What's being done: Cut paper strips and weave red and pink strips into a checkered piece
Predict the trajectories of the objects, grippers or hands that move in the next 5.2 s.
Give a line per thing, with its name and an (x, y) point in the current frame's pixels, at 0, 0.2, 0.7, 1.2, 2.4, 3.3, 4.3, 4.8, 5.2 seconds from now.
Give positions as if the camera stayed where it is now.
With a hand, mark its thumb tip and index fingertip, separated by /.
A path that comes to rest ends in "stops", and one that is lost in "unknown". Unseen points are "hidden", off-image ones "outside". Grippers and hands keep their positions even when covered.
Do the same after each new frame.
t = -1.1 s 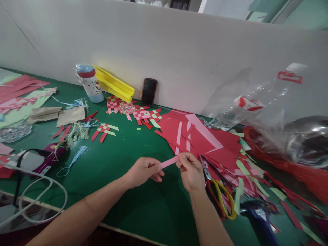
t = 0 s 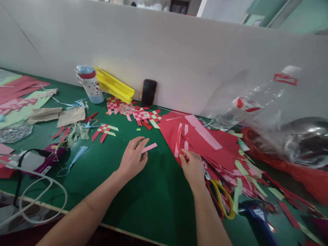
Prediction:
red paper strip: (180, 145) (175, 156) (169, 164) (162, 157) (162, 159) (174, 160) (174, 164) stops
left hand: (144, 151)/(150, 139) (151, 159)/(157, 141) (160, 162)/(164, 163) (159, 158)/(164, 159) (162, 170)/(159, 147) (164, 164)/(159, 165) stops
right hand: (182, 154)/(180, 151) (172, 158)/(172, 159) (170, 170)/(169, 170) (161, 166)/(160, 166) (162, 164)/(161, 162) (168, 159)/(166, 163) (163, 161)/(162, 164) stops

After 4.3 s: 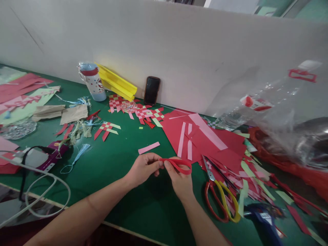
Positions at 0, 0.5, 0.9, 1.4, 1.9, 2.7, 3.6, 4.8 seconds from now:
red paper strip: (178, 164) (178, 164) (177, 164) (177, 162) (173, 158) (177, 162) (170, 163) (170, 161)
right hand: (166, 161)/(164, 164) (165, 160)/(165, 164) (165, 160)/(165, 164) (168, 159)/(169, 165) (185, 154)/(184, 158) (167, 161)/(167, 163) (180, 156)/(180, 164) (178, 156)/(177, 161)

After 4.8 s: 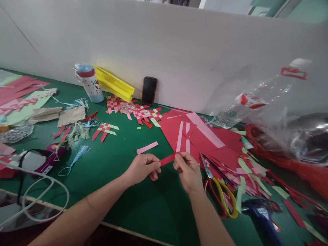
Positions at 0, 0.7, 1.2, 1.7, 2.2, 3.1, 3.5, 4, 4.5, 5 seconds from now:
red paper strip: (168, 160) (150, 143) (146, 145) stops
pink paper strip: (179, 138) (179, 138) (178, 138) (168, 145) (153, 179) (159, 165) (155, 166) (155, 169) stops
left hand: (164, 162)/(159, 167) (143, 148)/(143, 151) (141, 147)/(143, 138) (160, 157)/(163, 158) (162, 158)/(164, 159) (165, 165)/(164, 172) (165, 162)/(165, 170) stops
right hand: (176, 154)/(175, 159) (179, 153)/(180, 148) (177, 154)/(176, 154) (170, 159)/(166, 161) (164, 165)/(162, 169) (167, 160)/(164, 163) (164, 162)/(164, 165) (166, 160)/(164, 165) (164, 162)/(163, 164) (164, 162)/(163, 165)

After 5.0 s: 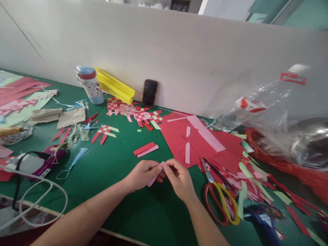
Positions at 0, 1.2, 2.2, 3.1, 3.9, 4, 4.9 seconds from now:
pink paper strip: (156, 174) (169, 162) (160, 153) (168, 165) (168, 163) (168, 162) (170, 171)
left hand: (165, 165)/(165, 176) (162, 164)/(160, 169) (162, 163)/(168, 169) (167, 174)/(167, 179) (168, 173)/(166, 178) (168, 173)/(165, 177) (169, 182)/(165, 184)
right hand: (164, 166)/(164, 169) (182, 157)/(180, 161) (163, 172)/(156, 171) (168, 162)/(170, 170) (166, 162)/(169, 170) (166, 162)/(169, 170) (178, 159)/(178, 165)

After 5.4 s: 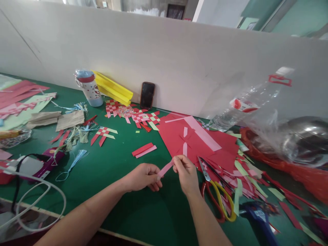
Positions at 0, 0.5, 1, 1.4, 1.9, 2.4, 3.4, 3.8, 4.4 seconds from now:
pink paper strip: (166, 169) (145, 142) (145, 143) (143, 147) stops
red paper strip: hidden hidden (188, 145) (190, 145) (156, 162) (155, 162) (160, 163) (156, 161) (157, 156)
left hand: (164, 178)/(161, 180) (139, 149)/(139, 151) (142, 150)/(148, 149) (146, 155)/(153, 155) (146, 156)/(157, 149) (148, 156)/(158, 150) (160, 164)/(161, 162) (154, 171)/(162, 164) (158, 165)/(160, 164)
right hand: (176, 157)/(173, 163) (181, 159)/(180, 153) (189, 152)/(190, 145) (193, 148)/(191, 142) (159, 163)/(154, 161) (159, 164)/(157, 161) (164, 164)/(162, 160) (158, 159)/(161, 162) (156, 160)/(158, 163)

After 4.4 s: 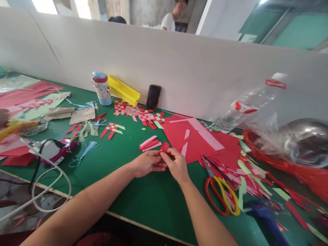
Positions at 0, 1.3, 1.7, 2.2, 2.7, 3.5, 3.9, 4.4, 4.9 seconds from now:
red paper strip: (164, 149) (170, 150) (176, 151) (178, 150) (177, 151) (177, 151) (177, 151) (177, 152) (175, 152)
left hand: (165, 158)/(166, 157) (168, 160)/(168, 157) (170, 158)/(165, 159) (172, 159)/(167, 159) (172, 157)/(166, 159) (171, 157)/(166, 159) stops
right hand: (162, 152)/(164, 156) (170, 150)/(169, 154) (176, 151)/(176, 157) (171, 153)/(169, 158) (170, 153)/(168, 158) (169, 153)/(168, 159) (169, 152)/(167, 158) (168, 154)/(166, 158) (181, 149)/(182, 153)

